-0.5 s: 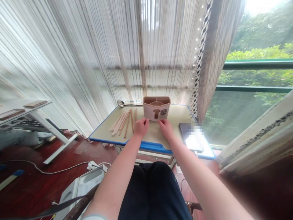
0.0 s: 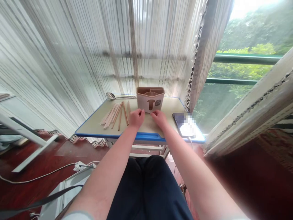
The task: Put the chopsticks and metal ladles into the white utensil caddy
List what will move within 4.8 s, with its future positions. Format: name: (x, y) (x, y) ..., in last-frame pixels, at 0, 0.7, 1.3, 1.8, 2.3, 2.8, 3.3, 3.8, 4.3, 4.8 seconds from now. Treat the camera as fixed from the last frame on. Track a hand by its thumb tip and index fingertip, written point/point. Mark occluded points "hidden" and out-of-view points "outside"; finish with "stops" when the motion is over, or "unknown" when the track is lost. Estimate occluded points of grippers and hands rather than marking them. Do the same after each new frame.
white utensil caddy with brown interior: (151, 100) (151, 100) (151, 100) (151, 100) (151, 100) (150, 96) (150, 100) (145, 99) (145, 102) (147, 102)
wooden chopstick: (129, 110) (129, 110) (129, 110) (128, 105) (125, 100) (125, 98) (124, 104) (121, 95) (144, 59) (148, 82)
left hand: (144, 111)/(142, 117) (133, 105)/(132, 113) (121, 101)/(123, 100) (125, 101)/(125, 102) (126, 100)/(126, 101) (127, 99)/(127, 100) (125, 97)/(126, 98) (126, 88)/(129, 90) (146, 62)/(146, 64) (150, 71)/(150, 74)
right hand: (151, 114)/(152, 115) (151, 115)/(150, 116) (130, 115)/(131, 115) (134, 114)/(136, 115) (131, 112)/(134, 114) (143, 98)/(145, 96) (142, 97)/(143, 97) (138, 99)/(136, 97) (144, 90)/(143, 93) (151, 86)/(148, 91)

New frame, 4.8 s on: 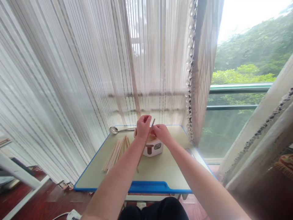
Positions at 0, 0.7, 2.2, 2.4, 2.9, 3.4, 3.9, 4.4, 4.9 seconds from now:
wooden chopstick: (151, 130) (148, 129) (150, 117) (149, 118) (150, 122) stops
wooden chopstick: (114, 173) (114, 173) (114, 173) (114, 173) (114, 173) (114, 173) (114, 173) (114, 173) (111, 166)
left hand: (151, 117)/(151, 118) (148, 127)/(148, 126) (152, 113)/(152, 112) (151, 116)/(151, 116) (152, 118)/(152, 117) (150, 119)/(150, 118) (136, 121)/(136, 119) (113, 157)/(110, 152) (119, 164)/(121, 162)
right hand: (153, 129)/(151, 134) (151, 121)/(151, 125) (150, 128)/(150, 128) (151, 126)/(150, 126) (151, 127)/(150, 127) (150, 127)/(149, 127) (152, 125)/(151, 122) (131, 140)/(124, 134) (137, 168)/(133, 163)

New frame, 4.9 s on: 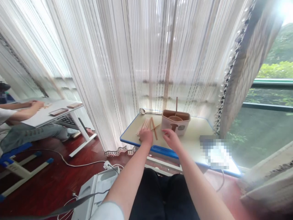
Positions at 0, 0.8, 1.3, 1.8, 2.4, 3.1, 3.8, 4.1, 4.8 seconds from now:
wooden chopstick: (151, 126) (152, 121) (154, 119) (156, 125) (170, 101) (189, 93) (178, 100) (175, 104) (178, 106)
left hand: (149, 133)/(150, 133) (148, 129)/(149, 124) (149, 129)/(149, 125) (152, 130)/(152, 126) (167, 113)/(169, 111) (185, 102)/(186, 101) (178, 94)/(176, 92) (175, 95)/(173, 94) (178, 101)/(177, 97)
right hand: (164, 137)/(162, 133) (164, 141)/(163, 136) (164, 142)/(162, 139) (162, 124)/(160, 124) (169, 102)/(167, 103) (190, 95)/(188, 93) (178, 104)/(178, 106) (179, 112)/(177, 112) (179, 112)/(178, 112)

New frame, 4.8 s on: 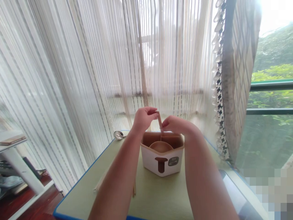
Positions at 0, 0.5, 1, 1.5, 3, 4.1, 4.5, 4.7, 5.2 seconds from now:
wooden chopstick: (132, 172) (132, 172) (132, 172) (132, 172) (119, 146) (153, 102) (175, 89) (175, 97) (171, 105)
right hand: (164, 132)/(163, 133) (165, 133)/(164, 133) (171, 129)/(170, 125) (126, 188)/(119, 188) (116, 147)/(116, 146) (151, 109)/(151, 106) (175, 96)/(173, 95) (176, 97)/(174, 96) (171, 104)/(171, 103)

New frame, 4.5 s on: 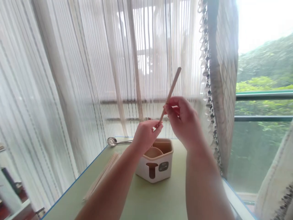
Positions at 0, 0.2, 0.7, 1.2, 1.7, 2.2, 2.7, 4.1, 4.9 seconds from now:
wooden chopstick: (169, 98) (170, 106) (166, 112) (165, 111) (158, 118) (159, 119) (156, 127) (158, 130) (158, 130)
left hand: (162, 126)/(163, 125) (164, 125)/(164, 124) (164, 128)/(163, 129) (164, 127)/(164, 129) (159, 127)/(161, 126) (161, 127)/(162, 129) (153, 118)/(151, 116) (157, 123)/(155, 120) (158, 127)/(156, 123)
right hand: (169, 106)/(167, 104) (170, 106)/(169, 104) (166, 111)/(166, 111) (167, 111)/(166, 110) (163, 121)/(159, 122) (159, 116)/(157, 116) (157, 126)/(156, 129) (158, 135)/(159, 136) (158, 136)/(159, 136)

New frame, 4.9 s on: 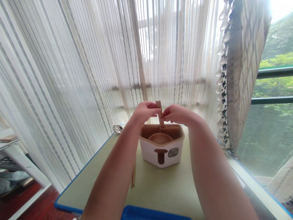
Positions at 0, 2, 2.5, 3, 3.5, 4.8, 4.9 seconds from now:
wooden chopstick: hidden (130, 150) (129, 146) (130, 147) (132, 147) (163, 101) (162, 102)
left hand: (162, 110)/(160, 107) (126, 138)/(127, 140) (125, 136)/(126, 137) (122, 134)/(125, 133) (120, 126)/(123, 125) (162, 96)/(163, 95) (163, 98)/(163, 97)
right hand: (163, 120)/(164, 121) (133, 170)/(132, 168) (129, 161)/(130, 159) unknown

